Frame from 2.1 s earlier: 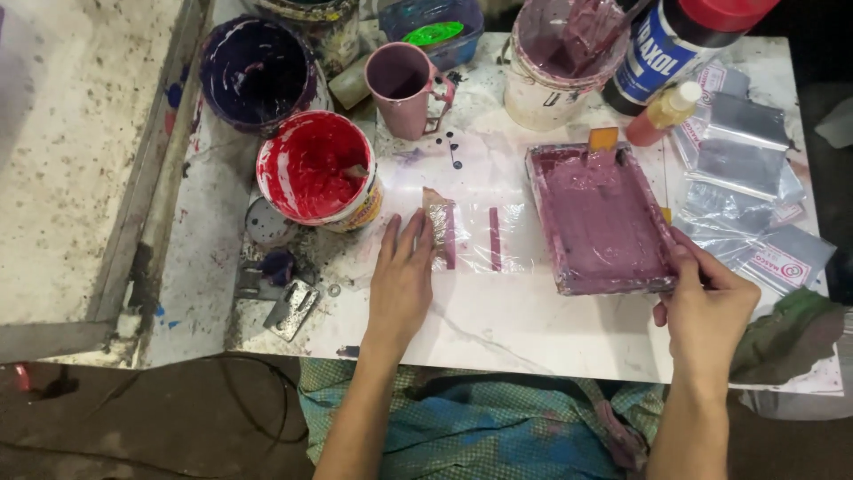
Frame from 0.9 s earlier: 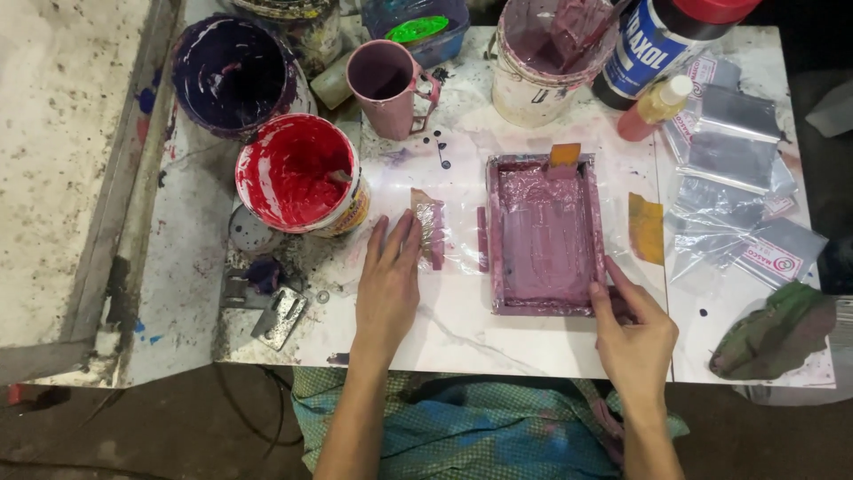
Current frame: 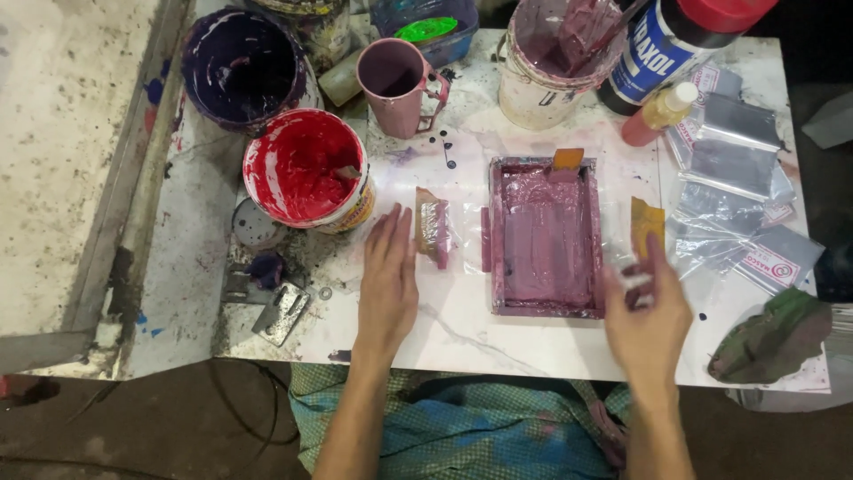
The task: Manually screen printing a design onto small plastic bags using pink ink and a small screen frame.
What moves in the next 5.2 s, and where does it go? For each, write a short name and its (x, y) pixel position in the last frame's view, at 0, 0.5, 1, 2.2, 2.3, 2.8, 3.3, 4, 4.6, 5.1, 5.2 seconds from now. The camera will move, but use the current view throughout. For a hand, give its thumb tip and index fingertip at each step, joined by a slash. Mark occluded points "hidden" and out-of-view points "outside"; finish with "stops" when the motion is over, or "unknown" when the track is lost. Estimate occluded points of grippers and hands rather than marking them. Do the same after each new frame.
small orange squeegee: (566, 165) (567, 171) (545, 195) (554, 229) (546, 207) (562, 282) (547, 274) (557, 286) (552, 282) (559, 194) (566, 187)
left hand: (414, 254)/(416, 215) (573, 318)/(512, 263) (567, 314)/(510, 257) (564, 317)/(512, 256) (565, 317)/(512, 256) stops
right hand: (603, 267)/(647, 229) (574, 178)/(576, 156) (557, 204)/(550, 191) (573, 234)/(555, 226) (563, 217)/(549, 209) (570, 285)/(552, 273) (574, 285)/(549, 263) (581, 295)/(557, 274) (572, 287)/(552, 269) (572, 199)/(572, 189) (571, 198)/(576, 187)

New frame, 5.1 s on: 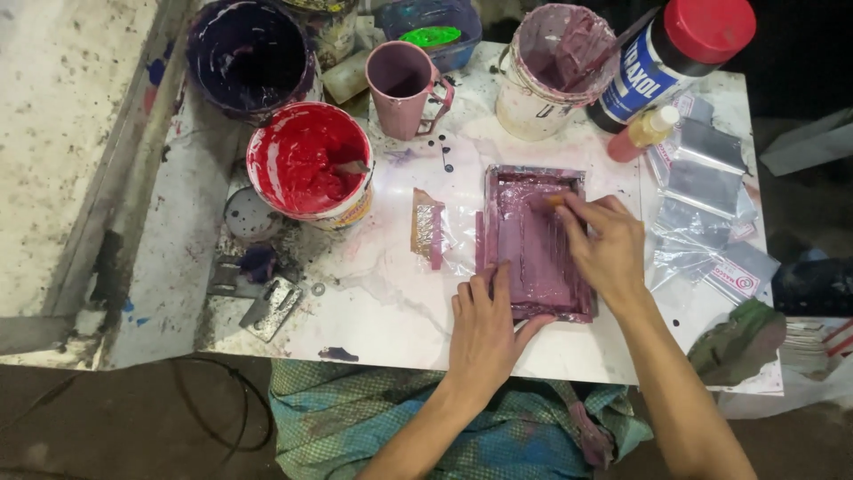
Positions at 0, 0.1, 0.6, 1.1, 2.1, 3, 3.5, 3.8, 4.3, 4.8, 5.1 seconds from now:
small pink-inked screen frame: (537, 243) (537, 243) (537, 243) (537, 243) (537, 243) (548, 230) (559, 238) (599, 231) (613, 239) (570, 248) (569, 253)
small orange squeegee: (549, 201) (556, 195) (554, 197) (564, 190) (556, 177) (545, 155) (555, 166) (601, 162) (624, 171) (585, 178) (586, 185)
left hand: (552, 319)/(505, 264) (553, 320)/(506, 264) (555, 315)/(504, 262) (554, 316)/(503, 264) (525, 320)/(516, 296) (532, 310)/(505, 281) (476, 279)/(474, 252) (425, 256)/(419, 220) (401, 242)/(409, 210) stops
right hand: (562, 206)/(562, 197) (561, 206)/(565, 196) (569, 202)/(572, 185) (572, 198)/(577, 178) (629, 186)/(614, 154) (671, 255)/(627, 216) (620, 272)/(620, 262) (660, 270)/(654, 259) (669, 290)/(660, 280) (627, 294)/(622, 281) (623, 302)/(627, 286)

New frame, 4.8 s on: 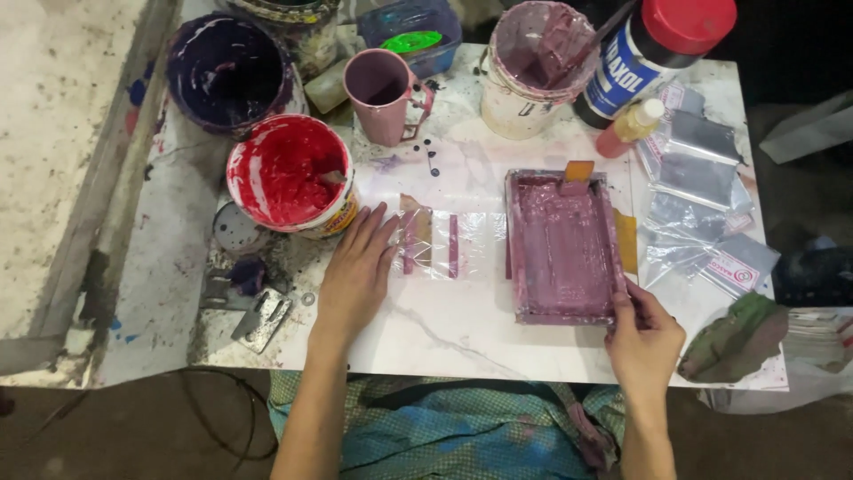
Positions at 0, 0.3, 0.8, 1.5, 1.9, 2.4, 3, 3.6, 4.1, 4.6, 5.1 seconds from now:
small pink-inked screen frame: (564, 248) (563, 253) (563, 253) (561, 253) (564, 252) (585, 246) (567, 244) stops
small orange squeegee: (577, 177) (578, 184) (578, 184) (579, 184) (585, 183) (612, 177) (588, 178) (581, 178) (581, 176) (567, 206) (563, 222)
left hand: (393, 249)/(398, 220) (392, 249)/(398, 218) (393, 250)/(396, 219) (392, 252)/(391, 222) (391, 254)/(391, 223) (390, 253)/(391, 223) (391, 253)/(391, 223) (388, 250)/(389, 222) (502, 296)/(491, 252) (570, 320)/(520, 257) (570, 319)/(519, 255)
right hand: (623, 294)/(618, 280) (619, 301)/(624, 285) (615, 303)/(622, 284) (611, 302)/(621, 284) (614, 302)/(621, 287) (632, 300)/(636, 288) (616, 296)/(620, 283) (610, 295)/(628, 276) (601, 187)/(603, 157) (577, 214)/(579, 206) (573, 232)/(560, 217)

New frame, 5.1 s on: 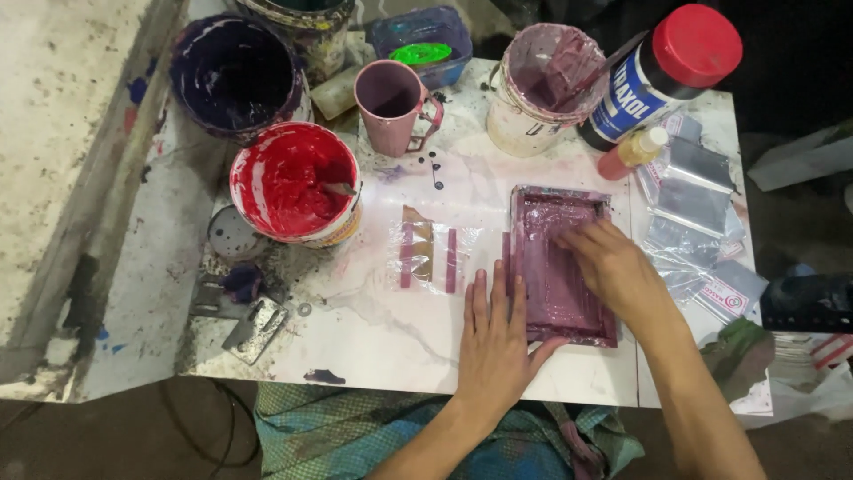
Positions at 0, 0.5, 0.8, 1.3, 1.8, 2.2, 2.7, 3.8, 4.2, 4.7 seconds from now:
small orange squeegee: (561, 241) (560, 259) (552, 277) (571, 236) (577, 266) (570, 243) (571, 256) (586, 281) (583, 246) (566, 297)
right hand: (572, 253)/(560, 237) (575, 268)/(565, 245) (568, 290)/(551, 267) (578, 255)/(567, 241) (583, 279)/(575, 260) (575, 253)/(565, 243) (577, 268)/(566, 263) (591, 291)/(587, 274) (588, 262)/(577, 251) (581, 312)/(566, 284)

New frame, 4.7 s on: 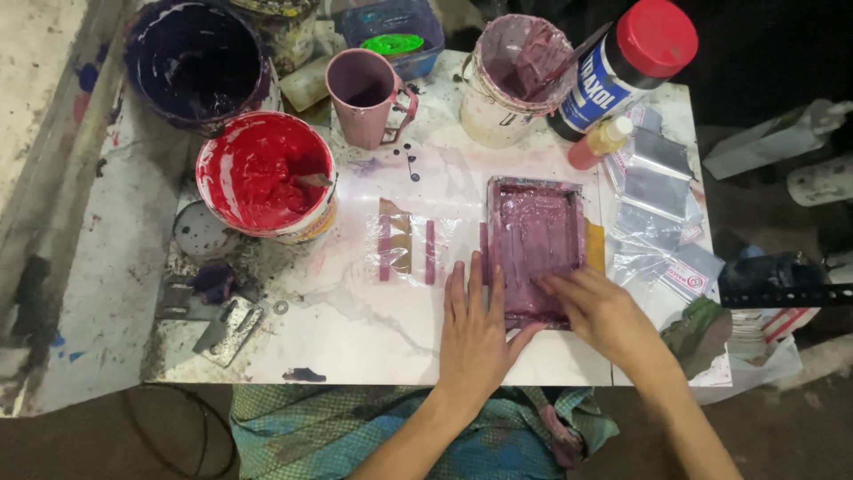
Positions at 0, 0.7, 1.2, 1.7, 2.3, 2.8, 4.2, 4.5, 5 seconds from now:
small orange squeegee: (544, 284) (546, 291) (552, 250) (549, 225) (538, 226) (557, 269) (552, 273) (559, 219) (552, 219)
right hand: (559, 298)/(544, 271) (551, 296)/(539, 277) (563, 260)/(553, 242) (560, 249)/(554, 235) (549, 240)/(543, 221) (561, 280)/(545, 264) (557, 289)/(547, 276) (567, 228)/(570, 212) (557, 228)/(560, 216)

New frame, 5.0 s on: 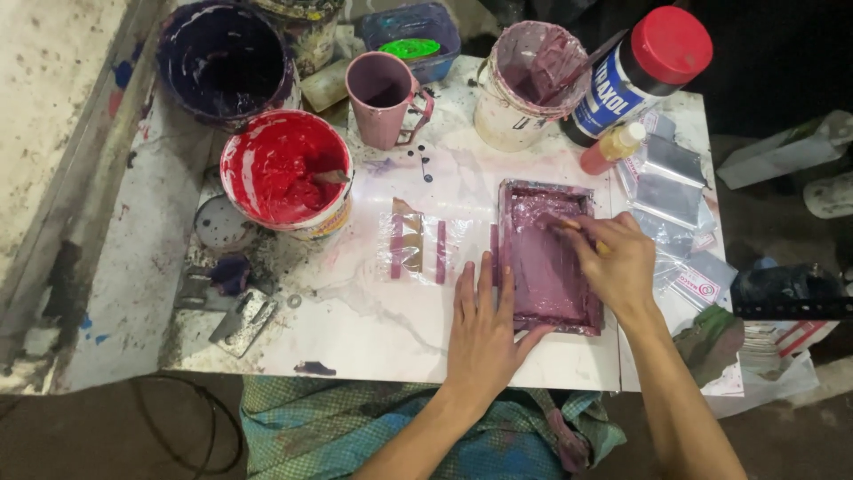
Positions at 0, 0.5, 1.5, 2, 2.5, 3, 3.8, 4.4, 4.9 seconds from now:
small orange squeegee: (560, 223) (576, 215) (556, 234) (553, 285) (573, 214) (577, 210) (574, 204) (579, 195) (576, 193)
right hand: (565, 232)/(569, 220) (581, 226)/(584, 213) (567, 242)/(563, 233) (566, 289)/(552, 286) (579, 224)/(579, 211) (580, 227)/(582, 214) (578, 218)/(574, 206) (588, 198)/(582, 189) (612, 195)/(611, 165)

